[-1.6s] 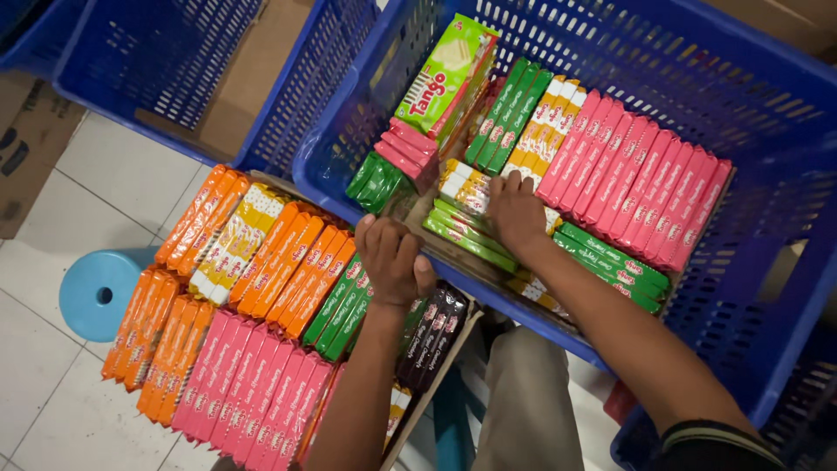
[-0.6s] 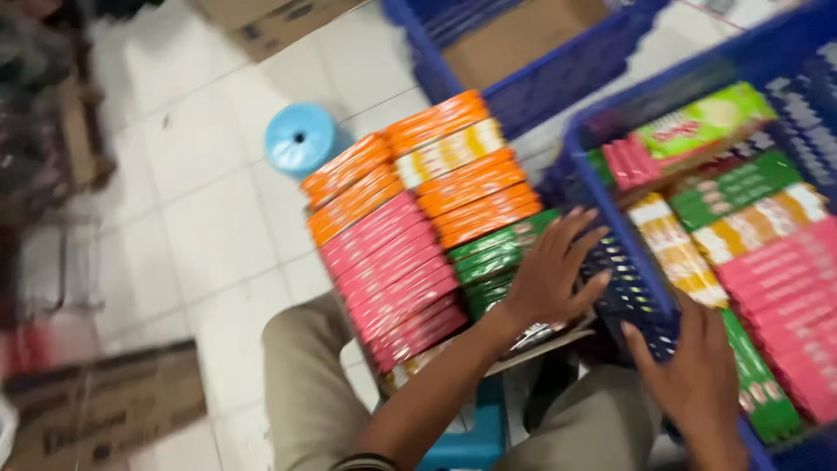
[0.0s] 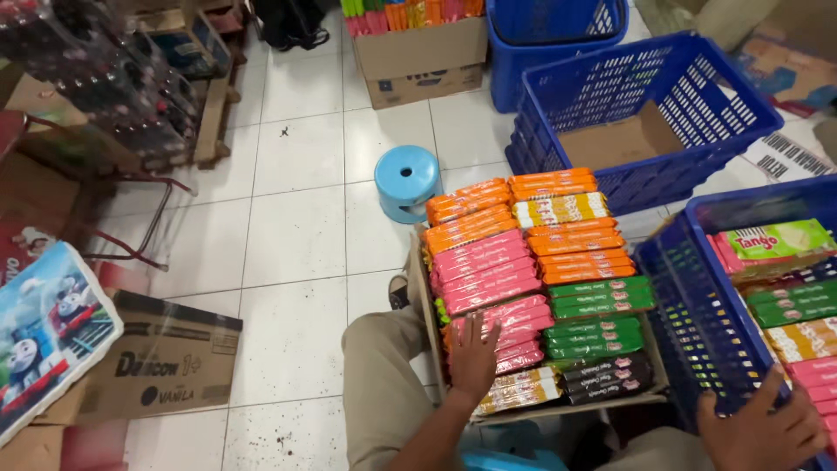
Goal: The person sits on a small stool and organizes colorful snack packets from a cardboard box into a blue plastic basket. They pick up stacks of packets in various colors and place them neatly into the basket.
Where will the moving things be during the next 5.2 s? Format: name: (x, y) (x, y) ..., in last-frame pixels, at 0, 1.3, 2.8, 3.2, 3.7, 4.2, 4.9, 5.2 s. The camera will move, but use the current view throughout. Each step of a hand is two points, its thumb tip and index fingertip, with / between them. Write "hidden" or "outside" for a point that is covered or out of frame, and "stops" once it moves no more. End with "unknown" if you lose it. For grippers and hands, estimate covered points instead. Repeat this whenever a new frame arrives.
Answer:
stack of pink wafer packets: (504, 318) outside (736, 341) (739, 348) stops
stack of pink wafer packets: (488, 284) (488, 284) (488, 284) (488, 284) (498, 281) (497, 295) (676, 384) outside
left hand: (491, 352)/(499, 326) (743, 287)/(737, 269) (752, 283)/(726, 285) (667, 329)/(668, 302) (492, 316)/(488, 277) (492, 328)/(487, 295) (646, 344)/(633, 314) (766, 312)/(760, 301)
right hand: (715, 394)/(781, 373) outside (744, 341)/(746, 319) (750, 394)/(787, 400) (760, 390)/(801, 403) (757, 396)/(806, 388) (692, 415)/(670, 391) outside

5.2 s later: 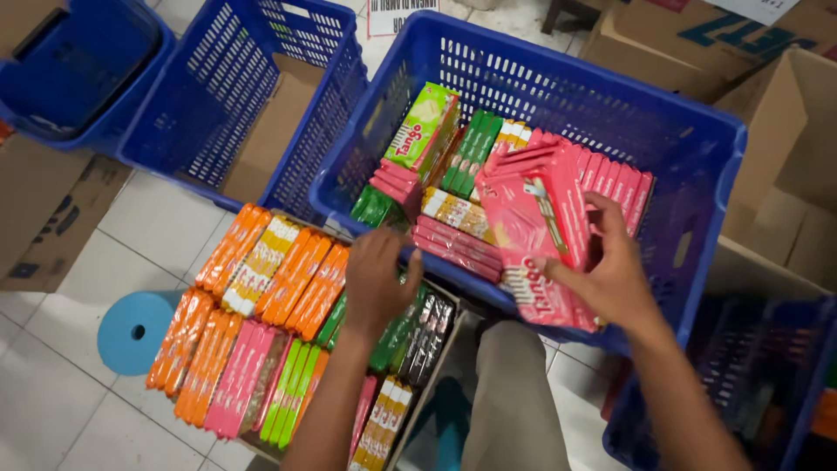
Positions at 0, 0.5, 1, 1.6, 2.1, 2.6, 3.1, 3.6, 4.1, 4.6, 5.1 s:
stack of pink wafer packets: (539, 235) (478, 160) (424, 115) (425, 107) stops
stack of pink wafer packets: (239, 377) (239, 377) (239, 377) (239, 377) (239, 377) (256, 378) (276, 421) (417, 363) (572, 225) (516, 284) (550, 282)
left hand: (421, 257)/(414, 248) (430, 253)/(424, 257) (429, 243)/(421, 257) (433, 250)/(426, 258) (359, 361)/(331, 343) (278, 402)/(260, 381) (282, 439)/(276, 424) (313, 442)/(308, 416) (471, 259)/(465, 261) (415, 296)/(405, 311) (458, 253)/(455, 251)
right hand: (548, 265)/(589, 197) (484, 148)/(497, 156) (449, 106)/(449, 113) (452, 150)/(442, 158) (496, 278)/(523, 268) (495, 271)/(520, 250) (448, 364)/(439, 350) (441, 371)/(440, 319) (579, 271)/(580, 211) (530, 310)/(514, 275) (533, 286)/(530, 255)

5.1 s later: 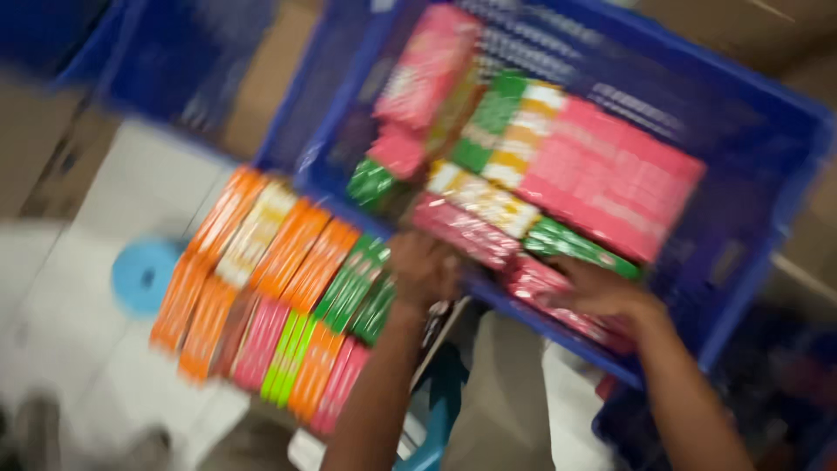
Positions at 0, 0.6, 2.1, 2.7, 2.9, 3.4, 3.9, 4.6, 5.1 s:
stack of pink wafer packets: (556, 298) hidden (581, 313) stops
stack of dark green wafer packets: (352, 281) (352, 281) (551, 242) (589, 270) (609, 277) stops
stack of orange wafer packets: (207, 327) (207, 327) (207, 327) (207, 327) (207, 327) (207, 327) (207, 327) (230, 296) (274, 385)
left hand: (455, 262)/(455, 254) (386, 320)/(362, 287) (434, 259)/(428, 242) (461, 251)/(461, 238) (462, 252)/(461, 240) (454, 251)/(448, 245) (362, 346)/(340, 327) (255, 320)/(228, 303) (275, 399)/(276, 389)
right hand: (535, 304)/(542, 261) (519, 335)/(517, 308) (549, 332)/(597, 239) (579, 301)/(595, 253) (537, 280)/(551, 223) (517, 295)/(515, 272) (548, 302)/(552, 271) (569, 208)/(578, 194) (392, 348)/(390, 328)

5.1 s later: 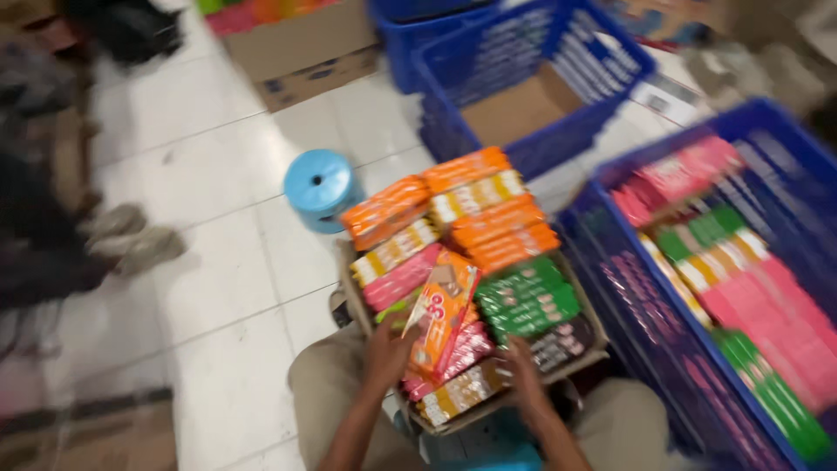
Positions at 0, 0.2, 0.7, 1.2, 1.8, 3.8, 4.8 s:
stack of orange wafer packets: (441, 311) (501, 358) outside outside (779, 320) hidden outside
stack of orange wafer packets: (386, 211) (386, 211) (386, 211) (386, 211) (386, 211) (416, 230) outside
left hand: (424, 327)/(415, 323) (475, 362)/(484, 340) (702, 309)/(706, 291) (673, 311)/(670, 303) (639, 301)/(628, 299) (415, 254)/(391, 230) (706, 286)/(696, 275)
right hand: (513, 352)/(509, 338) (521, 341)/(497, 336) (834, 324)/outside outside (748, 314)/(800, 286) unknown

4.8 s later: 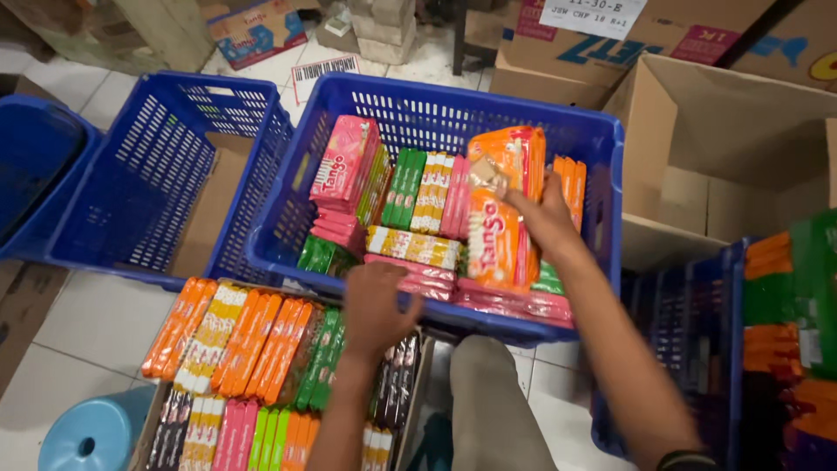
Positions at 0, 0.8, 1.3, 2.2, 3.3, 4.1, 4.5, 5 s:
stack of orange wafer packets: (505, 207) (546, 192) (538, 203) stops
stack of orange wafer packets: (279, 349) (279, 349) (279, 349) (300, 415) (499, 194) stops
stack of orange wafer packets: (245, 343) (245, 343) (245, 343) (245, 343) (245, 343) (245, 343) (249, 339) (272, 345)
left hand: (417, 295)/(405, 290) (431, 289)/(412, 298) (334, 351)/(293, 333) outside/(266, 444) (394, 278)/(385, 273) (382, 284)/(373, 264) (282, 379)/(246, 355) (285, 382)/(264, 362)
right hand: (483, 199)/(527, 177) (518, 188)/(529, 156) (431, 325)/(438, 291) (407, 386)/(397, 331) (501, 156)/(522, 147) (417, 256)/(435, 269) (419, 304)/(442, 293) (422, 306)/(442, 292)

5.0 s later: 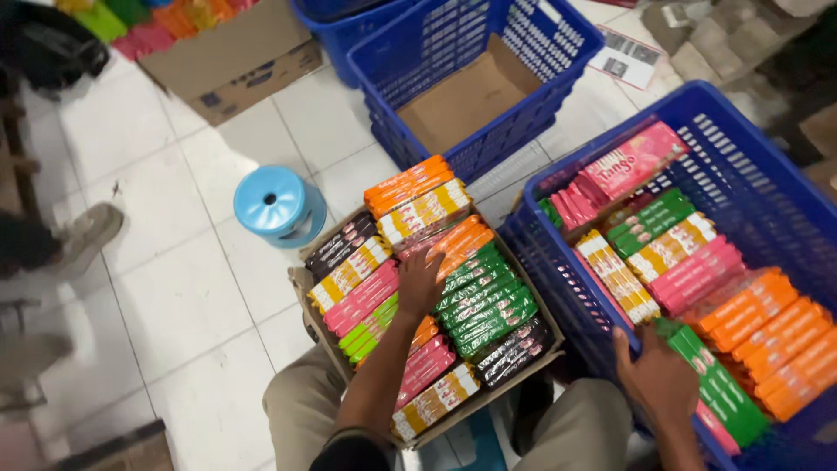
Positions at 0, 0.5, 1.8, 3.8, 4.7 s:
stack of orange wafer packets: (454, 246) (529, 349) (603, 290) hidden (615, 300)
stack of yellow and white wafer packets: (424, 212) (424, 212) (424, 212) hidden (660, 208)
left hand: (443, 279)/(444, 254) (489, 360)/(477, 321) (579, 267)/(571, 265) unknown
right hand: (621, 336)/(639, 338) (538, 368)/(537, 344) (590, 309)/(595, 275) (432, 233)/(411, 207) (659, 245)/(711, 218)

